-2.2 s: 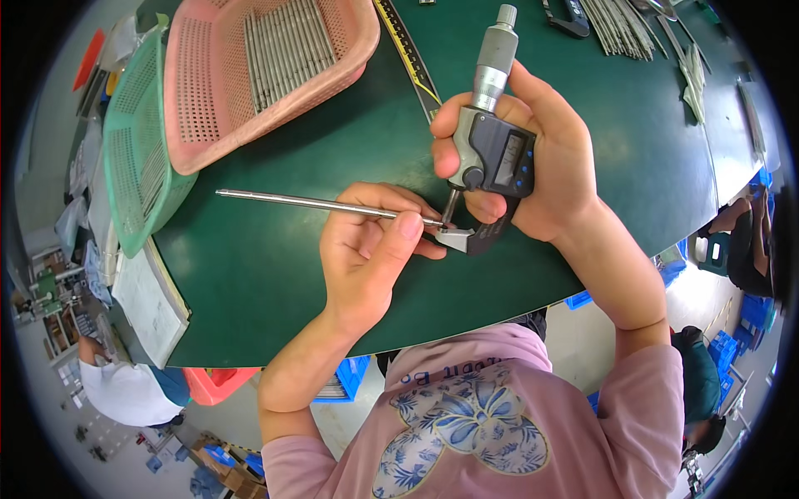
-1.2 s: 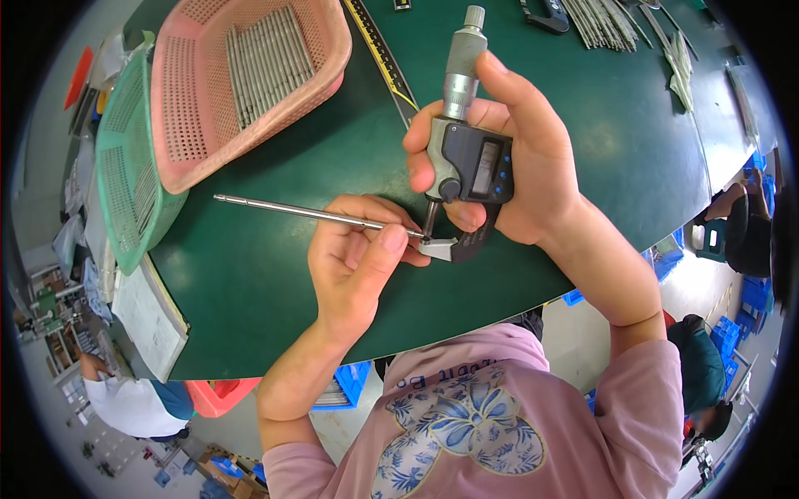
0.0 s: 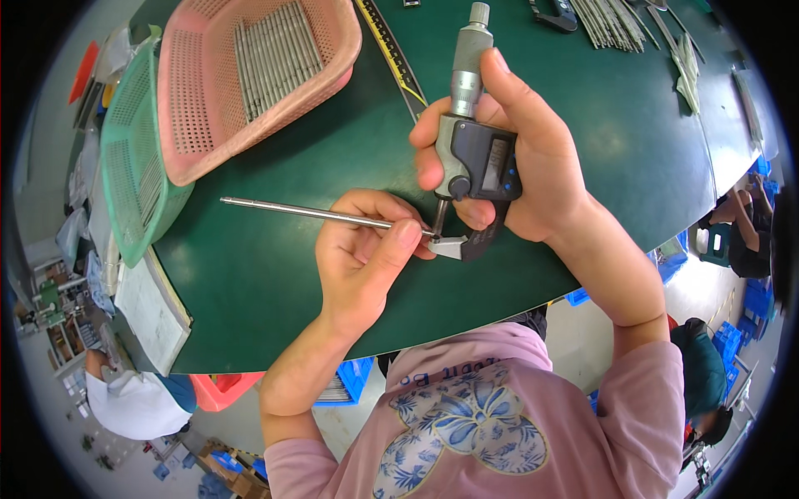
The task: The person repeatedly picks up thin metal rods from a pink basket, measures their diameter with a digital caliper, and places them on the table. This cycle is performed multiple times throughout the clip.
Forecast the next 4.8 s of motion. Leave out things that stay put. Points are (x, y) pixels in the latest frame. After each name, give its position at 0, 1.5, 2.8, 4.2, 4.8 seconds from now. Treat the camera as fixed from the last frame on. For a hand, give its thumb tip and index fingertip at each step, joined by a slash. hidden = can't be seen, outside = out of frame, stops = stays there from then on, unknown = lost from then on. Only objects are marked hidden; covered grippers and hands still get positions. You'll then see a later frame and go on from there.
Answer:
digital micrometer: (472, 152) (408, 215) (708, 66) (488, 148) (503, 147)
thin metal rod: (328, 215) (275, 242) hidden hidden hidden
left hand: (409, 226)/(402, 211) (370, 226)/(365, 223) (222, 292)/(238, 290) (273, 66)/(274, 62) (178, 212)/(245, 210)
right hand: (498, 53)/(423, 142) (416, 241)/(406, 201) (696, 60)/(696, 57) (538, 83)/(460, 93) (539, 131)/(467, 89)

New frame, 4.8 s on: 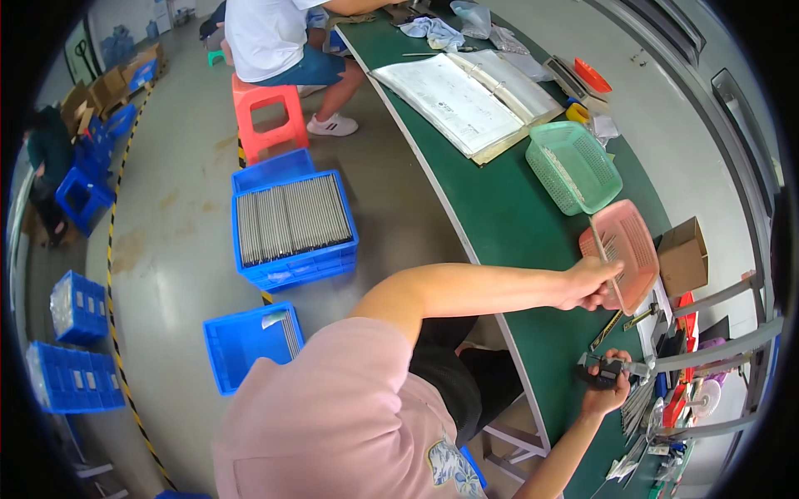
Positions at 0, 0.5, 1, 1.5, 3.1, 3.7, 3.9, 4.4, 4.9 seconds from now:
digital micrometer: (608, 371) (604, 363) (612, 356) (603, 361) (605, 357) (600, 358) (602, 357) (609, 356) (600, 356)
thin metal rod: (607, 264) (570, 267) (584, 281) (582, 296) stops
left hand: (620, 255)/(609, 280) (588, 292)/(581, 306) (593, 315)/(588, 320) (589, 334)/(581, 339) (581, 337)/(578, 338) (573, 341)/(578, 337) stops
right hand: (625, 375)/(624, 352) (611, 371)/(605, 349) (630, 360)/(616, 340) (623, 364)/(608, 346) (627, 361)/(602, 341) (619, 357)/(601, 341) (624, 356)/(600, 342) (633, 357)/(602, 340) (621, 358)/(600, 342)

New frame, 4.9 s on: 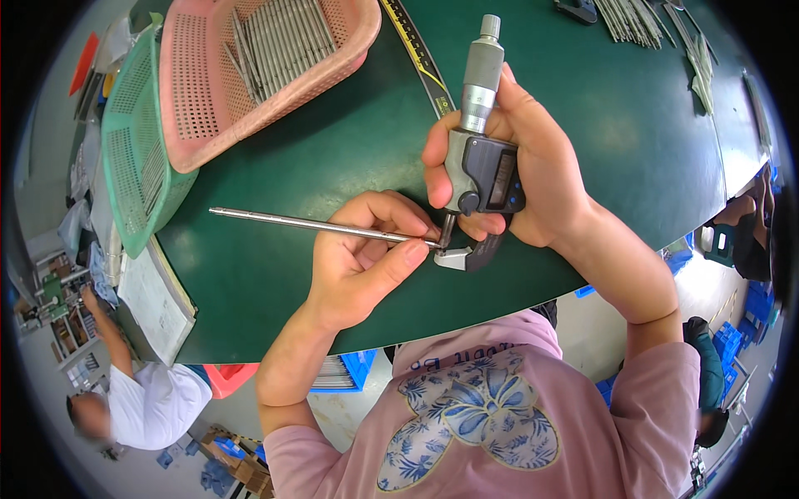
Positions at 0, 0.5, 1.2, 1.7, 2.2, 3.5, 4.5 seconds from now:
digital micrometer: (478, 165) (484, 167) (485, 163) (484, 165) (483, 164) (442, 193) (440, 180)
thin metal rod: (326, 226) (329, 232) (328, 225) (335, 231) (334, 227) outside outside
left hand: (421, 249)/(418, 229) (424, 256)/(419, 232) (423, 247)/(416, 228) (428, 259)/(419, 233) (423, 248)/(417, 231) (606, 47)/(547, 20) outside
right hand: (508, 65)/(437, 158) (516, 60)/(440, 165) (522, 61)/(436, 152) (515, 56)/(444, 171) (516, 65)/(438, 163) (432, 124)/(391, 189) (431, 138)/(389, 178)

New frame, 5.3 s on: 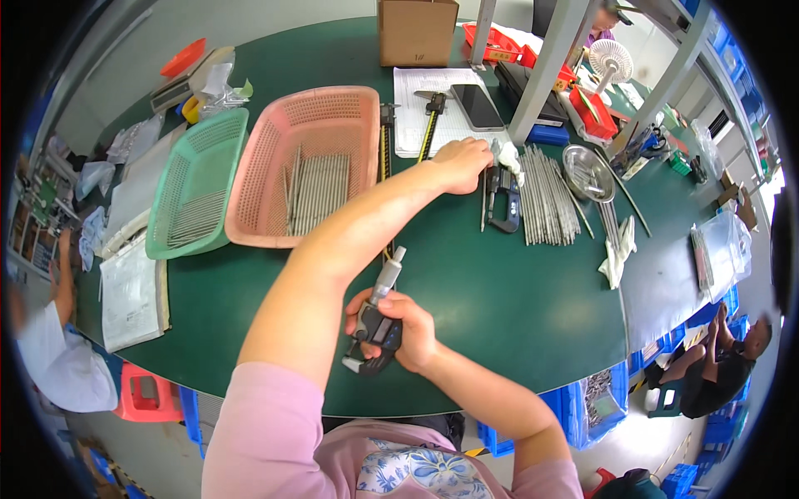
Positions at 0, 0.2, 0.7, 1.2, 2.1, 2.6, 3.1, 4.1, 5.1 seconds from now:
digital micrometer: (377, 319) (387, 315) (391, 310) (413, 307) (389, 301) (370, 294) (411, 287) (409, 298) (411, 297)
thin metal rod: (483, 198) (487, 201) (471, 211) (293, 116) (292, 280) (292, 287) (304, 292) (317, 300) (319, 304)
left hand: (471, 169)/(484, 166) (474, 168)/(491, 166) (463, 180)/(462, 177) (349, 143)/(343, 135) (335, 295)/(328, 286) (321, 301)/(316, 290) (342, 307)/(333, 294) (356, 326)/(350, 313) (360, 326)/(352, 312)
right hand: (387, 302)/(357, 309) (398, 296)/(364, 304) (409, 284)/(372, 293) (428, 269)/(395, 275) (360, 308)/(364, 302) (345, 312)/(354, 315) (448, 245)/(388, 279) (451, 247)/(390, 281) (442, 247)/(389, 281)

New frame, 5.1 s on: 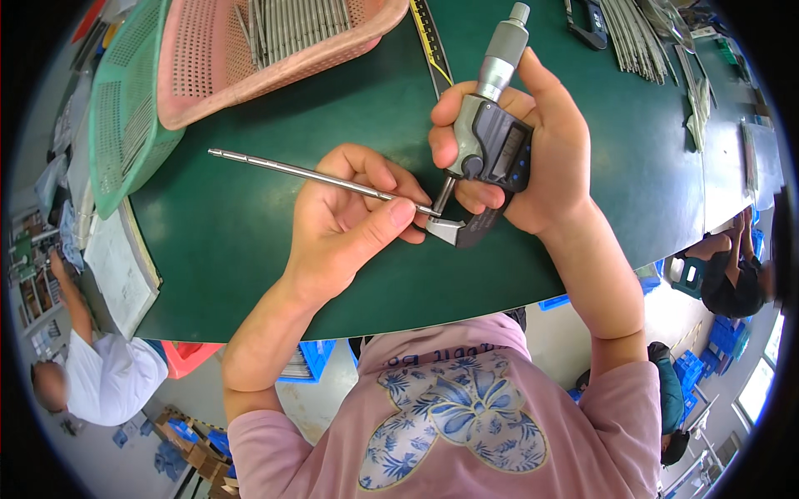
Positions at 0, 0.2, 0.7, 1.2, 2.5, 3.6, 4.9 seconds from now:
digital micrometer: (489, 137) (489, 140) (488, 137) (487, 139) (418, 169) (417, 170) (434, 163)
thin metal rod: (325, 178) (324, 184) (327, 177) (320, 186) (656, 11) hidden hidden
left hand: (409, 202)/(387, 180) (409, 210)/(388, 183) (411, 205)/(394, 185) (412, 216)/(391, 187) (684, 101)/(648, 76) unknown
right hand: (530, 51)/(446, 113) (532, 49)/(446, 118) (532, 45)/(443, 128) (531, 50)/(440, 119) (429, 80)/(383, 155) (417, 101)/(387, 166) (397, 163)/(395, 168)

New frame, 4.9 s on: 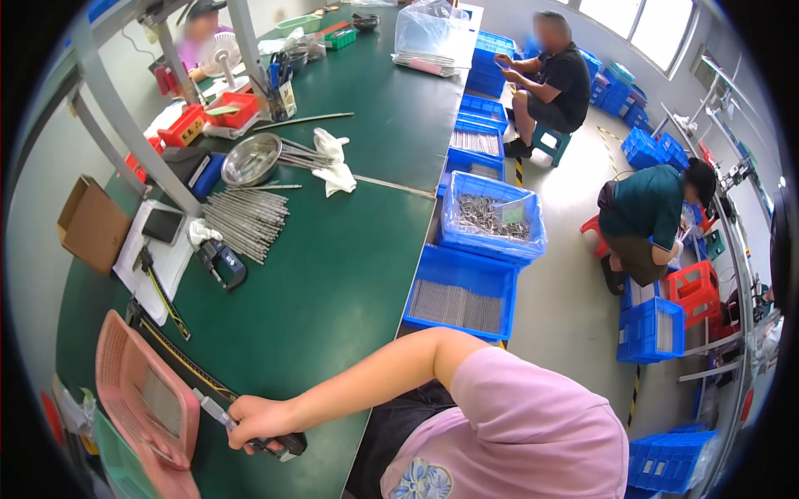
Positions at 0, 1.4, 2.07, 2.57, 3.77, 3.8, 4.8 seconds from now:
digital micrometer: (250, 430) (240, 401) (244, 402) (240, 405) stops
thin metal rod: hidden (221, 459) (227, 462) (231, 464) (231, 467) stops
left hand: (142, 445)/(149, 437) (231, 453)/(233, 445) (249, 451)/(237, 448) (261, 453)/(242, 446) (262, 453)/(248, 450) stops
right hand: (235, 446)/(242, 446) (211, 352)/(223, 407) (217, 356)/(224, 411) (209, 364)/(229, 413) stops

